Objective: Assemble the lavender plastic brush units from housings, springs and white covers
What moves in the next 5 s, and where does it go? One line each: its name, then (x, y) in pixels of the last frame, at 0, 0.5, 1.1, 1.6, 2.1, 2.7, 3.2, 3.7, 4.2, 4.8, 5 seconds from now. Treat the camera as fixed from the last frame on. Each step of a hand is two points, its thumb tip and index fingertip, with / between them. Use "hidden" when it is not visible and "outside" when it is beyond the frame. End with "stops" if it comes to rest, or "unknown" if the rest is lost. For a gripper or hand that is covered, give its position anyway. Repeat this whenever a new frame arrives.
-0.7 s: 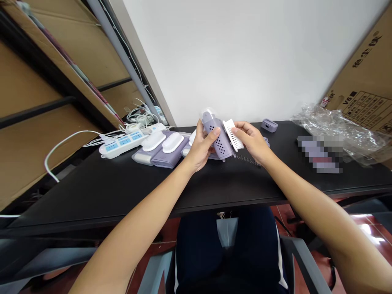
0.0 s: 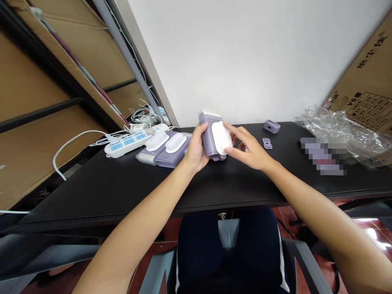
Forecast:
lavender brush housing: (212, 136) (212, 136) (213, 138) (218, 143) (218, 144) (218, 144) (218, 143) (214, 139) (199, 135) (202, 124) (202, 124)
white bristled brush head: (222, 138) (220, 141) (221, 141) (225, 147) (226, 148) (227, 147) (226, 145) (217, 128) (200, 128) (207, 123) (207, 123)
small lavender slotted plate: (267, 143) (267, 143) (267, 143) (267, 143) (267, 143) (267, 143) (267, 143) (267, 143) (267, 143) (261, 142) (255, 133)
left hand: (208, 121)/(216, 118) (208, 118)/(219, 121) (214, 122)/(222, 126) (222, 128)/(227, 128) (222, 129)/(227, 128) (223, 129)/(229, 127) (221, 128)/(229, 129) (206, 116)/(224, 121) (195, 117)/(197, 126) (190, 118)/(192, 116) (201, 124)/(204, 119)
right hand: (224, 149)/(220, 124) (218, 162)/(218, 124) (219, 160)/(218, 123) (219, 172)/(223, 117) (220, 171)/(221, 121) (221, 167)/(222, 124) (221, 167)/(223, 121) (256, 125)/(255, 127) (263, 140)/(265, 136) (259, 143)/(259, 142) (254, 133)/(256, 139)

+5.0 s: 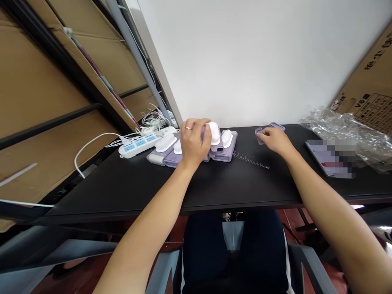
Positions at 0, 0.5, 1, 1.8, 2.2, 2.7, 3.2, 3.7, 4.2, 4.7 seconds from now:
small lavender slotted plate: (260, 136) (241, 138) (232, 131) (234, 128) (236, 129) (238, 130) (241, 130) stops
metal coil spring: (252, 161) (252, 161) (241, 154) (240, 136) (239, 136) hidden hidden hidden hidden hidden
left hand: (208, 127)/(210, 122) (234, 142)/(233, 133) (226, 133)/(226, 133) (226, 135)/(228, 130) (227, 135)/(230, 131) (227, 136)/(230, 132) (230, 138)/(231, 132) (230, 138)/(232, 132) stops
right hand: (259, 135)/(261, 142) (237, 143)/(242, 145) (236, 159)/(239, 150) (235, 140)/(233, 135) (235, 138)/(233, 140) (237, 134)/(236, 144) (239, 133)/(238, 144) (237, 135)/(240, 146) (234, 140)/(241, 146) (235, 139)/(244, 146)

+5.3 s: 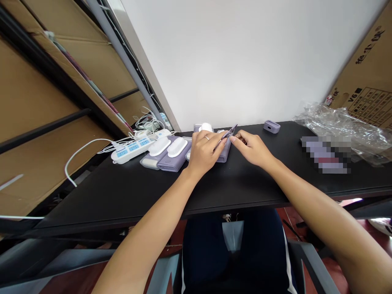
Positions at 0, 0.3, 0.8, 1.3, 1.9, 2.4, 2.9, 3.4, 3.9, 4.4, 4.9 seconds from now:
small lavender slotted plate: (229, 133) (229, 133) (227, 134) (224, 134) (225, 141) (226, 139) (227, 138) (246, 129) (234, 161) (244, 172) (239, 176)
metal coil spring: hidden hidden hidden (243, 156) (245, 162) (248, 165) (248, 162) (252, 112) (238, 136) (244, 153) (240, 153)
lavender end cap: (271, 127) (271, 127) (271, 127) (271, 127) (271, 127) (271, 127) (271, 127) (271, 127) (271, 127) (270, 125) (245, 122)
left hand: (225, 139)/(227, 133) (225, 139)/(227, 134) (223, 137)/(225, 136) (220, 138)/(222, 138) (224, 142)/(225, 143) (224, 141)/(225, 141) (223, 138)/(226, 138) (204, 125)/(205, 122) (234, 147)/(236, 144) (246, 162)/(248, 151) (243, 159)/(245, 147)
right hand: (230, 138)/(239, 146) (230, 138)/(238, 147) (228, 142)/(234, 148) (228, 146)/(230, 152) (234, 138)/(228, 137) (233, 139)/(227, 139) (229, 149)/(223, 132) (241, 131)/(240, 128) (228, 166)/(220, 156) (267, 128)/(271, 120) (251, 115)/(247, 122)

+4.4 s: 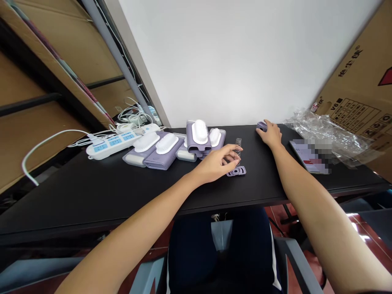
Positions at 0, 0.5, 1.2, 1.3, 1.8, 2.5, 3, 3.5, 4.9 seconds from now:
small lavender slotted plate: (236, 171) (231, 176) (228, 176) (227, 176) (222, 170) (221, 167) (221, 172) (224, 140) (218, 123)
metal coil spring: (237, 153) (233, 153) (230, 155) (230, 155) (227, 150) (226, 148) (229, 149) (238, 129) (232, 123)
lavender end cap: (262, 127) (240, 122) (232, 130) (233, 129) (233, 128) (230, 130) (235, 132) (254, 114) (251, 123)
left hand: (239, 162)/(241, 151) (236, 159)/(238, 147) (235, 155)/(235, 146) (235, 154)/(234, 145) (229, 146)/(232, 141) (231, 143)/(230, 146) (235, 149)/(237, 146) (197, 122)/(199, 120) (189, 125)/(181, 119)
right hand: (259, 130)/(263, 122) (246, 116)/(241, 123) (236, 126)/(230, 128) (237, 126)/(230, 128) (237, 127)/(229, 122) (233, 131)/(225, 124) (234, 138)/(228, 131) (257, 110)/(250, 117) (254, 118)/(247, 127)

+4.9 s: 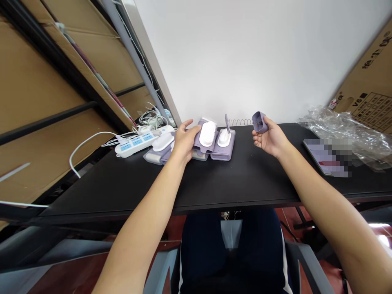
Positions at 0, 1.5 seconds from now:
lavender brush housing: (206, 137) (193, 120)
white bristled brush head: (208, 133) (188, 113)
small lavender slotted plate: (227, 123) (209, 121)
metal coil spring: (241, 123) (227, 122)
lavender end cap: (260, 123) (251, 125)
left hand: (200, 125)/(193, 120) (181, 120)/(180, 119)
right hand: (264, 117)/(256, 126) (250, 125)/(243, 127)

